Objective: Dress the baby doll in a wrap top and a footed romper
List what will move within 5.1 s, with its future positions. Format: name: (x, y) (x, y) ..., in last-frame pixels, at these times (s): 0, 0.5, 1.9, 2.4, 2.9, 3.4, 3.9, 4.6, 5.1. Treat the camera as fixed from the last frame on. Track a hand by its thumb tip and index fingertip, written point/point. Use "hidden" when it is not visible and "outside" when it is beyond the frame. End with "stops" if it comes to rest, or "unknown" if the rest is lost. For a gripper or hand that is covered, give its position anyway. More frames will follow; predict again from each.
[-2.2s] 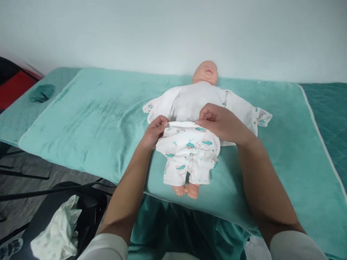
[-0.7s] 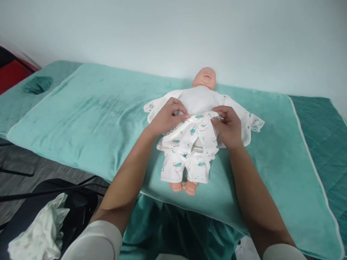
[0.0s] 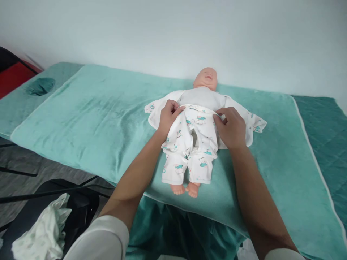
left hand: (184, 107)/(177, 109) (182, 112)/(179, 118) (183, 109)/(191, 120) (182, 109)/(190, 116) (183, 110)/(191, 117) (182, 109)/(190, 116) (180, 108)/(189, 113) (181, 115)/(186, 112) (182, 129)/(185, 114)
right hand: (216, 117)/(215, 115) (217, 118)/(222, 126) (212, 122)/(217, 116) unknown

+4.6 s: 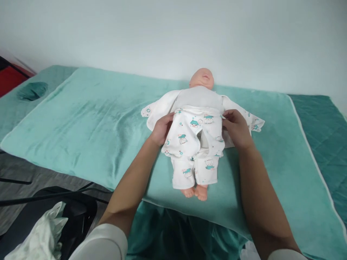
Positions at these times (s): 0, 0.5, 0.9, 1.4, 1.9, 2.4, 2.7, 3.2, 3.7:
left hand: (179, 118)/(184, 114) (180, 132)/(183, 116) (178, 121)/(180, 119) (175, 114)/(179, 110) (173, 113)/(177, 108) (183, 114)/(185, 109) (179, 97)/(180, 103) (185, 96)/(183, 100) (184, 90)/(184, 93)
right hand: (218, 121)/(222, 117) (221, 119)/(218, 115) (219, 117)/(219, 113) (218, 111)/(213, 111) (215, 108)/(214, 107) (211, 102)/(211, 107) (211, 99)/(211, 106) (207, 98)/(210, 104) (211, 92)/(213, 98)

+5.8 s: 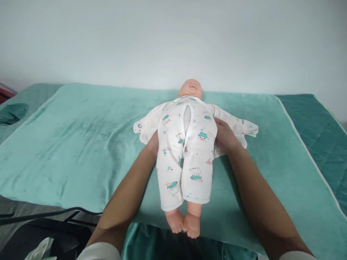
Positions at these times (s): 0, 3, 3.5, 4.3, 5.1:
right hand: (205, 120)/(202, 123) (201, 123)/(200, 124) (212, 119)/(209, 118) (209, 107)/(208, 110) (206, 107)/(207, 109)

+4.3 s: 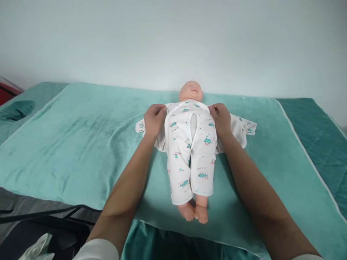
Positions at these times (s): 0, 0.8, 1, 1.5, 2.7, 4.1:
white printed baby pants: (191, 151) (191, 150) (191, 150) (192, 150) (185, 156) (190, 159)
left hand: (166, 108)/(166, 108) (171, 107)/(171, 109) (171, 116)/(174, 106) (169, 121)/(171, 112) (170, 216)/(166, 199) (194, 205)/(198, 205)
right hand: (210, 108)/(210, 111) (208, 108)/(209, 110) (211, 114)/(207, 110) (217, 148)/(214, 137) (178, 209)/(178, 210) (213, 223)/(211, 218)

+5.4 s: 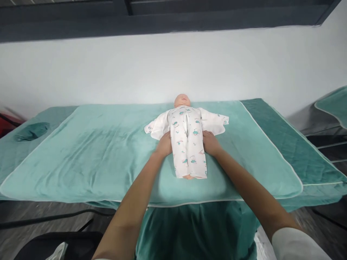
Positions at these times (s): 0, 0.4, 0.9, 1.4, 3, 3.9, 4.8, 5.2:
white printed baby wrap top: (210, 121) (210, 121) (210, 121) (210, 121) (187, 124) (185, 127) (186, 131) (186, 131)
left hand: (179, 142)/(180, 136) (177, 140)/(177, 137) (171, 146)/(172, 151) (172, 146)/(172, 151) unknown
right hand: (199, 141)/(198, 141) (201, 145)/(200, 148) (202, 145)/(205, 149) (201, 143)/(203, 147) (191, 108)/(192, 109) (188, 108)/(186, 108) stops

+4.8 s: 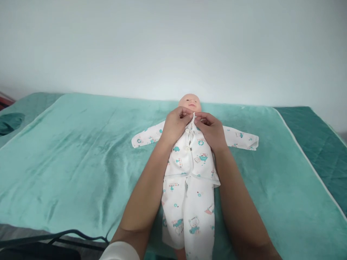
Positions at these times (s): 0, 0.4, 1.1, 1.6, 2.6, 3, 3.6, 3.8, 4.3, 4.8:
left hand: (191, 116)/(193, 115) (194, 117)/(194, 110) (185, 120)/(194, 118) (187, 129)/(189, 131) (190, 131)/(188, 130) (191, 133)/(189, 129) stops
right hand: (195, 121)/(194, 115) (195, 124)/(193, 117) (198, 121)/(196, 122) (194, 132)/(202, 137) (191, 135)/(193, 133) (189, 139)/(191, 135) (194, 134)/(193, 132) (194, 133)/(193, 131) (189, 141)/(192, 133) (188, 143)/(186, 132)

